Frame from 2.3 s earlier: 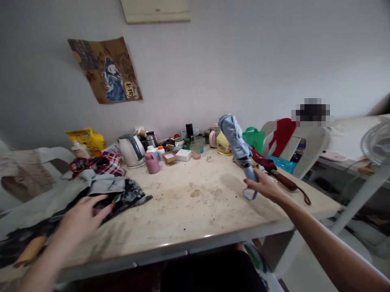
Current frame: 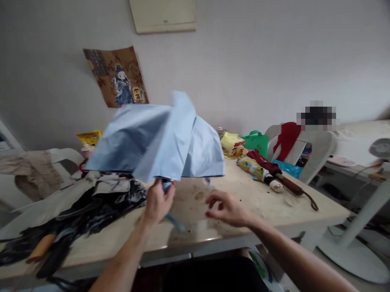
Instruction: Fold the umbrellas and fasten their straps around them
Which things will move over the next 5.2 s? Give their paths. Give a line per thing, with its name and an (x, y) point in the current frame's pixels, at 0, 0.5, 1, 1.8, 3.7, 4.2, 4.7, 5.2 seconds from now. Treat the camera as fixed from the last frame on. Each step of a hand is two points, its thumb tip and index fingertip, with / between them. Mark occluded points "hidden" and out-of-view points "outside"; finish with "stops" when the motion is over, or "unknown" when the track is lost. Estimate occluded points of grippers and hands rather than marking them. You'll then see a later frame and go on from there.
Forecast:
light blue umbrella: (161, 144) (67, 187) (20, 217) stops
maroon umbrella: (268, 165) (266, 164) (269, 142) (194, 179) hidden (97, 194) stops
yellow floral umbrella: (256, 170) (256, 170) (256, 170) (256, 170) (254, 169) (237, 161) (204, 175) (207, 187)
left hand: (174, 186)/(170, 187) (81, 211)/(64, 219) unknown
right hand: (211, 210)/(210, 204) (280, 183)/(287, 182) (278, 177)/(284, 177) (233, 203)/(230, 200) (267, 185)/(271, 183) (252, 184)/(253, 186) (230, 206)/(228, 200) (230, 233)/(221, 228)

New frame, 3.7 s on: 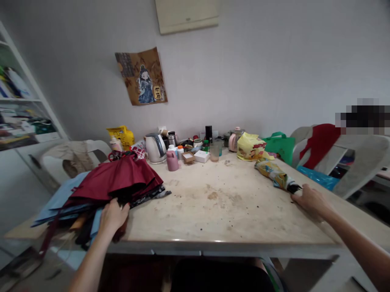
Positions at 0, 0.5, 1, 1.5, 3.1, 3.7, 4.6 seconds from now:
yellow floral umbrella: (275, 174) (256, 164) (220, 176) (223, 187) hidden (241, 152) (219, 190)
right hand: (290, 193)/(296, 192) (273, 190)/(274, 193) (246, 211)/(244, 204) (246, 239)/(236, 232) unknown

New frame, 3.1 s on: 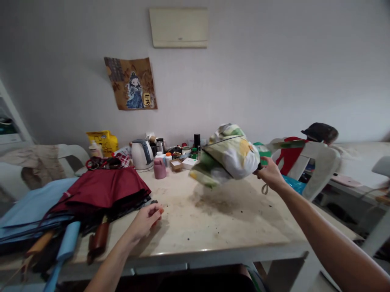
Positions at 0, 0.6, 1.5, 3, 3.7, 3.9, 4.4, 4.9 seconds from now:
yellow floral umbrella: hidden (227, 159) (207, 195) (210, 201) (212, 216) (213, 214) (212, 210) (212, 210)
left hand: (166, 209)/(162, 213) (178, 214)/(177, 217) (181, 168)/(182, 170) (169, 188)/(170, 195) (160, 220)/(164, 186) (156, 214)/(157, 199) (127, 220)/(123, 211) (102, 227)/(101, 217)

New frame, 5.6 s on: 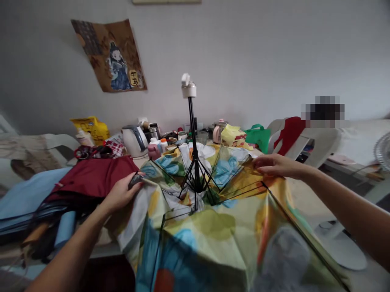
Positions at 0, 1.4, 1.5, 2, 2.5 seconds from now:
yellow floral umbrella: (204, 207) (265, 45) outside outside outside
left hand: (144, 180)/(144, 175) (177, 117)/(206, 140) (226, 121)/(226, 135) (263, 157)/(249, 158) (261, 168)/(254, 164)

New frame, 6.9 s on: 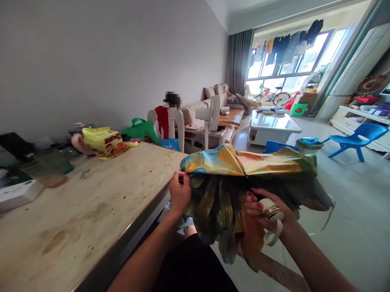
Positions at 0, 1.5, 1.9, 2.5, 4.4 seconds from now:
yellow floral umbrella: (247, 195) (66, 158) (73, 162) (46, 176) (30, 255)
left hand: (186, 173)/(186, 179) outside outside outside outside
right hand: (250, 191)/(257, 196) (30, 87)/(42, 89) unknown

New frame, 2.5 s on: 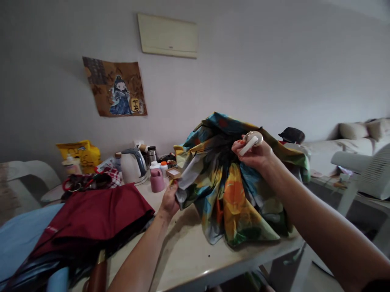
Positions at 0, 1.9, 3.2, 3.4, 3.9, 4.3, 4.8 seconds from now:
yellow floral umbrella: (238, 174) (227, 217) (228, 226) (222, 225) (226, 225) (222, 222) (228, 221)
left hand: (179, 181)/(180, 179) (188, 191)/(189, 171) (220, 172)/(219, 173) (224, 172)/(218, 174) (207, 207)/(205, 210) (199, 199)/(200, 194) (204, 212)/(206, 219)

